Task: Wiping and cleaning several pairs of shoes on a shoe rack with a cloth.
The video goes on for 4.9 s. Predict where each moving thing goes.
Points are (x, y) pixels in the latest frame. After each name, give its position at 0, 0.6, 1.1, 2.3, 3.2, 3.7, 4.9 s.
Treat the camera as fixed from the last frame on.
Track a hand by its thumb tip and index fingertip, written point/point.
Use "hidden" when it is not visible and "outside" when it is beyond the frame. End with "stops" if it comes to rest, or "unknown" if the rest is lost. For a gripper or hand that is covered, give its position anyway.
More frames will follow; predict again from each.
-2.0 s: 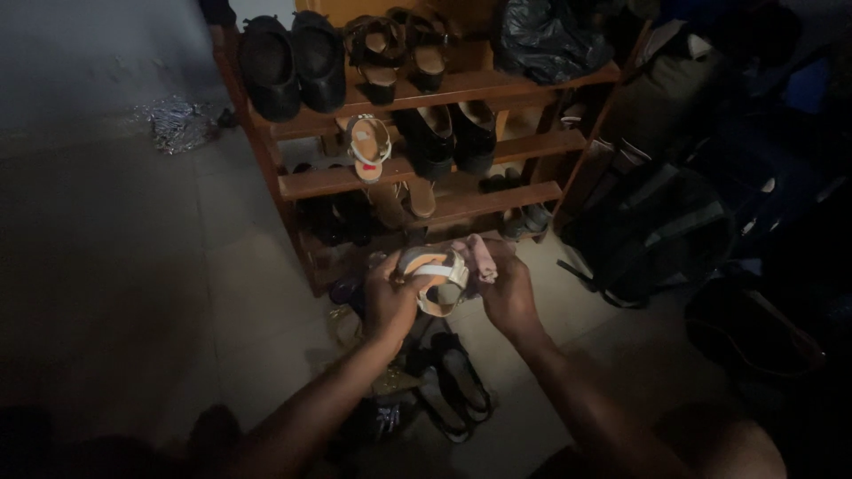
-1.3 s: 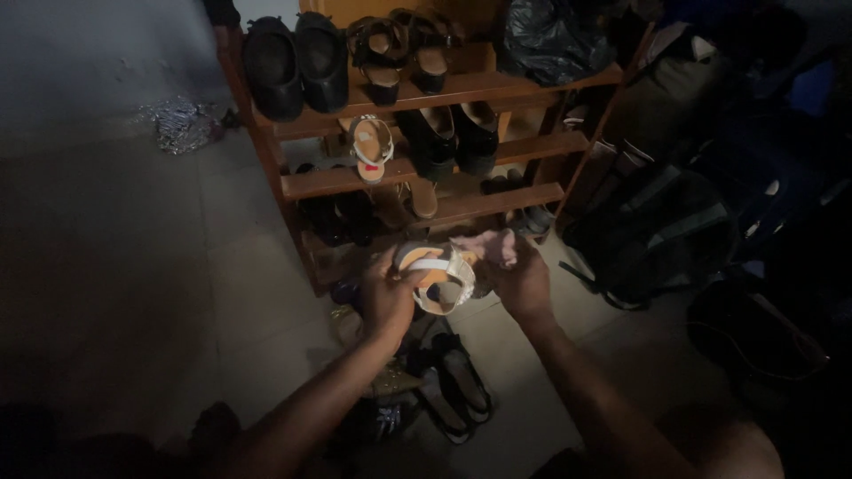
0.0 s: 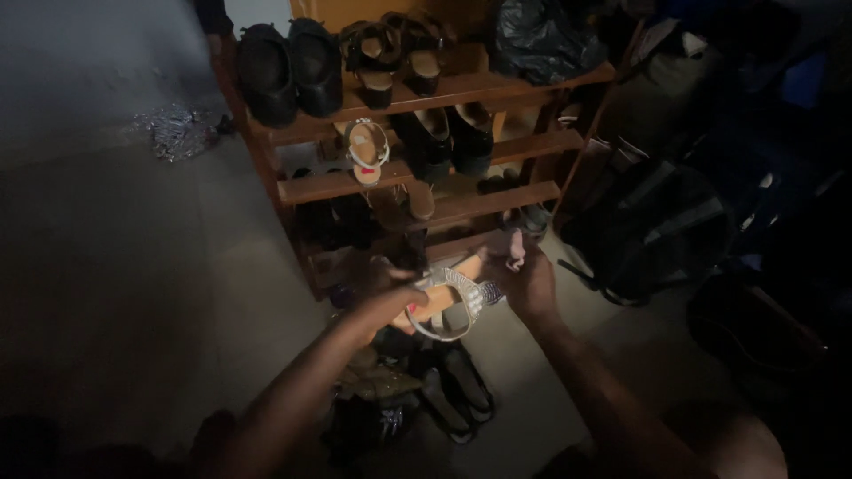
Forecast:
pink cloth: (511, 250) (490, 247) (477, 249) (499, 246) (484, 251) (483, 250) (520, 240)
white strappy sandal with red heart: (449, 295) (449, 296) (447, 294) (454, 302) (454, 297) (455, 296) (469, 288)
left hand: (425, 300)/(424, 286) (448, 301)/(429, 299) (442, 299)/(431, 292) (438, 317)/(437, 299) (448, 305)/(437, 303) (446, 307)/(438, 299) (448, 309)/(435, 291)
right hand: (483, 259)/(491, 247) (488, 251)/(491, 245) (467, 258)/(472, 241) (494, 244)/(484, 249) (480, 260)/(487, 228) (472, 267)/(478, 235) (508, 241)/(506, 237)

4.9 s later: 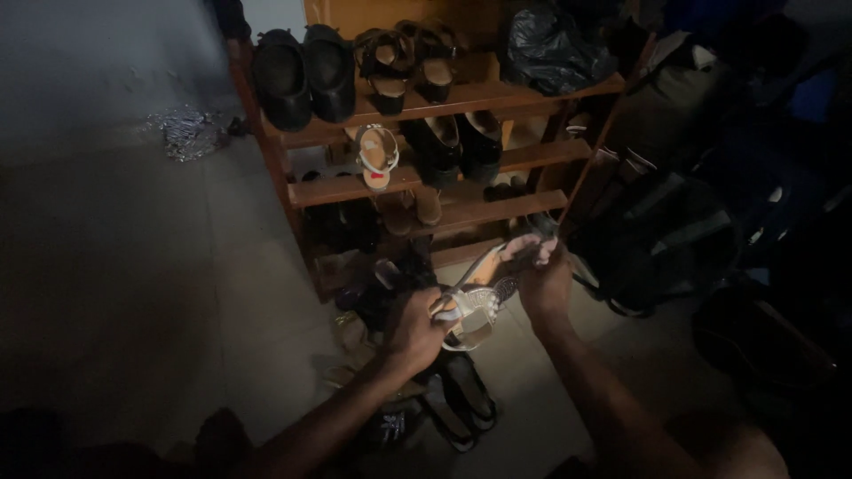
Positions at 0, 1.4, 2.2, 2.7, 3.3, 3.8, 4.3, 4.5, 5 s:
pink cloth: (530, 249) (399, 229) (346, 186) (347, 193) (370, 195) (375, 184) (366, 184) (369, 180) (434, 196)
white strappy sandal with red heart: (478, 295) (357, 218) (321, 166) (319, 162) (314, 161) (308, 158) (311, 156) (304, 152) (314, 165)
white strappy sandal with red heart: (377, 154) (377, 154) (377, 154) (377, 154) (377, 154) (371, 154) (363, 153) stops
left hand: (457, 315)/(444, 297) (361, 251)/(367, 252) (325, 186)/(319, 176) (324, 179)/(316, 173) (325, 191)/(300, 169) (317, 170)/(308, 168) (331, 191)/(316, 164) (342, 193)/(332, 163) (412, 206)/(413, 171)
right hand: (518, 249)/(516, 246) (379, 232)/(377, 228) (338, 194)/(344, 172) (335, 207)/(349, 205) (364, 198)/(371, 195) (371, 191)/(382, 188) (366, 180)/(363, 183) (359, 182)/(362, 181) (418, 197)/(426, 202)

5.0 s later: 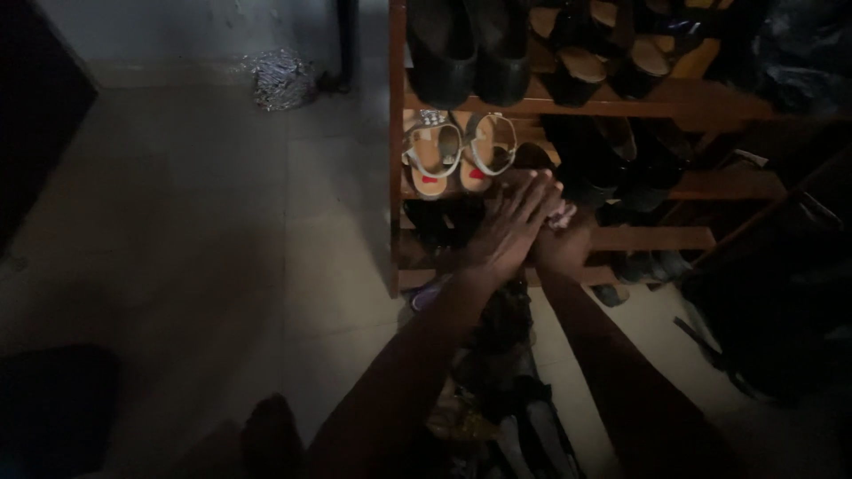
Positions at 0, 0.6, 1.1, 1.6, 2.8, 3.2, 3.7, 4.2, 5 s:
pink cloth: (560, 214) (659, 190) (646, 180) (634, 172) (593, 172) (608, 206) (587, 246) (526, 235) (486, 238)
glossy black shoe: (596, 158) (596, 158) (589, 144) (583, 140) (544, 141) (543, 160) stops
glossy black shoe: (656, 164) (656, 164) (651, 147) (640, 142) (597, 141) (599, 159) stops
left hand: (538, 225)/(557, 183) (599, 217)/(636, 143) (605, 174)/(611, 144) (600, 166)/(589, 154) (552, 171)/(551, 153) (592, 250)/(594, 218) (565, 256)/(558, 230) (506, 241)/(498, 225) (469, 239)/(443, 218)
right hand: (540, 211)/(546, 218) (653, 177)/(694, 155) (640, 174)/(678, 147) (624, 178)/(638, 182) (590, 160)/(613, 126) (606, 200)/(654, 182) (572, 247)/(597, 229) (519, 237)/(533, 226) (479, 231)/(480, 239)

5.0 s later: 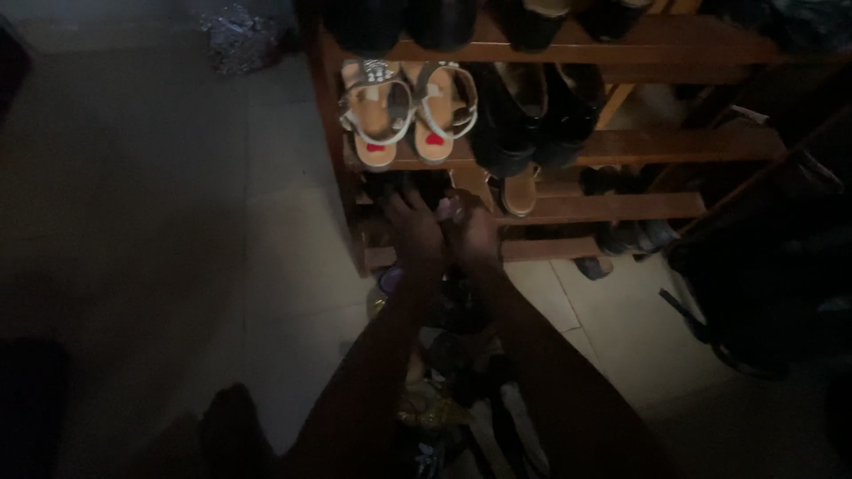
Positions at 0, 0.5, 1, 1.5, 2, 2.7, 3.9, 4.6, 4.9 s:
pink cloth: (451, 208) (437, 205) (428, 199) (466, 216) (588, 233) (741, 269) (660, 421) outside outside
black sandal with sparkly bow: (387, 193) (393, 192) (381, 188) (397, 202) (507, 236) (685, 278) (746, 415) (683, 373) (703, 421)
left hand: (435, 208)/(406, 186) (415, 196)/(406, 193) (420, 204)/(391, 183) (438, 242)/(425, 220) (570, 250)/(556, 258) (734, 303)/(700, 298) (690, 443)/(639, 360) (633, 448)/(586, 356) (614, 453)/(603, 344)
right hand: (442, 200)/(446, 209) (425, 198)/(428, 195) (418, 196)/(423, 198) (459, 209)/(458, 207) (587, 223)/(589, 237) (783, 261)/(750, 247) (644, 399)/(646, 398) outside outside

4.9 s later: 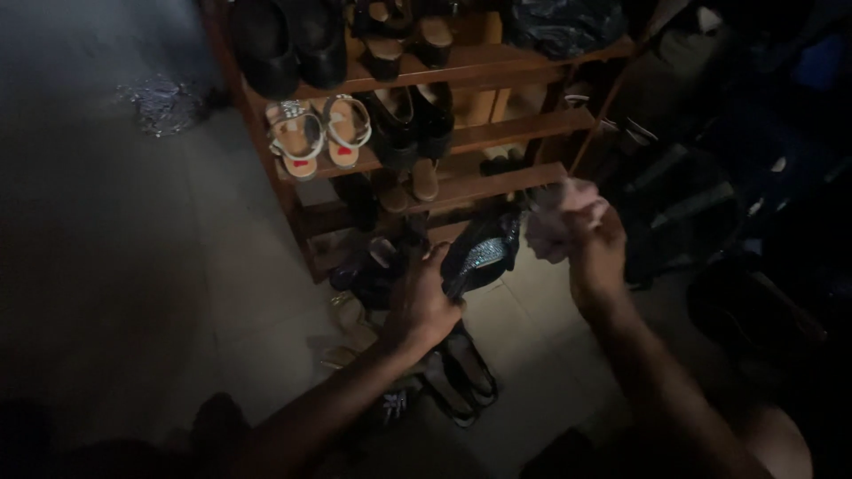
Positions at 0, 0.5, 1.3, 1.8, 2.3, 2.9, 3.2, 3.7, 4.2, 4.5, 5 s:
pink cloth: (559, 217) (489, 254) (484, 266) (522, 241) (565, 253) (530, 255) (567, 246) (540, 242) (537, 240) (521, 243) (525, 243)
black sandal with sparkly bow: (481, 254) (477, 274) (474, 283) (490, 276) (503, 280) (489, 283) (504, 278) (498, 285) (492, 280) (480, 280) (473, 277)
left hand: (462, 301)/(443, 240) (458, 308)/(457, 234) (457, 319)/(456, 258) (466, 318)/(459, 250) (476, 334)/(464, 266) (476, 333)/(459, 264) (481, 330)/(462, 263) (470, 325)/(467, 260) (451, 328)/(460, 257) (445, 324)/(454, 257) (449, 321)/(446, 255)
right hand: (575, 212)/(567, 207) (489, 251)/(481, 238) (480, 259)/(481, 260) (518, 239)/(535, 228) (568, 234)/(562, 260) (521, 261)/(527, 248) (567, 233)/(563, 244) (513, 251)/(517, 251) (527, 246)/(528, 243) (511, 246)/(512, 239) (565, 238)/(517, 230)

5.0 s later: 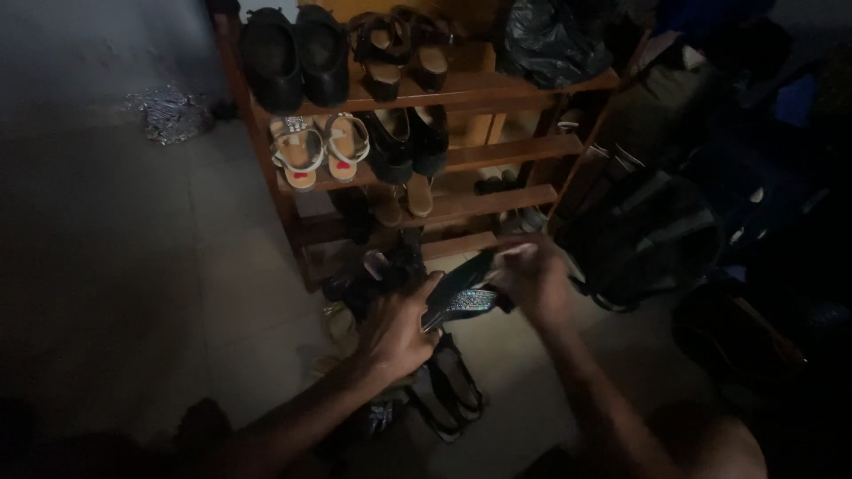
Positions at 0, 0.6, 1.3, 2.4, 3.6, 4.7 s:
pink cloth: (513, 259) (516, 271) (490, 283) (504, 269) (519, 271) (445, 283)
black sandal with sparkly bow: (463, 291) (470, 298) (466, 295) (455, 266) (455, 262) (457, 252)
left hand: (440, 333)/(438, 270) (457, 346)/(445, 283) (460, 341)/(443, 283) (451, 294)/(449, 290) (448, 283)/(435, 274) (417, 260)/(423, 257)
right hand: (549, 255)/(505, 247) (548, 253)/(520, 260) (485, 286)/(487, 271) (511, 263)/(503, 244) (526, 263)/(512, 276) (453, 299)/(456, 280)

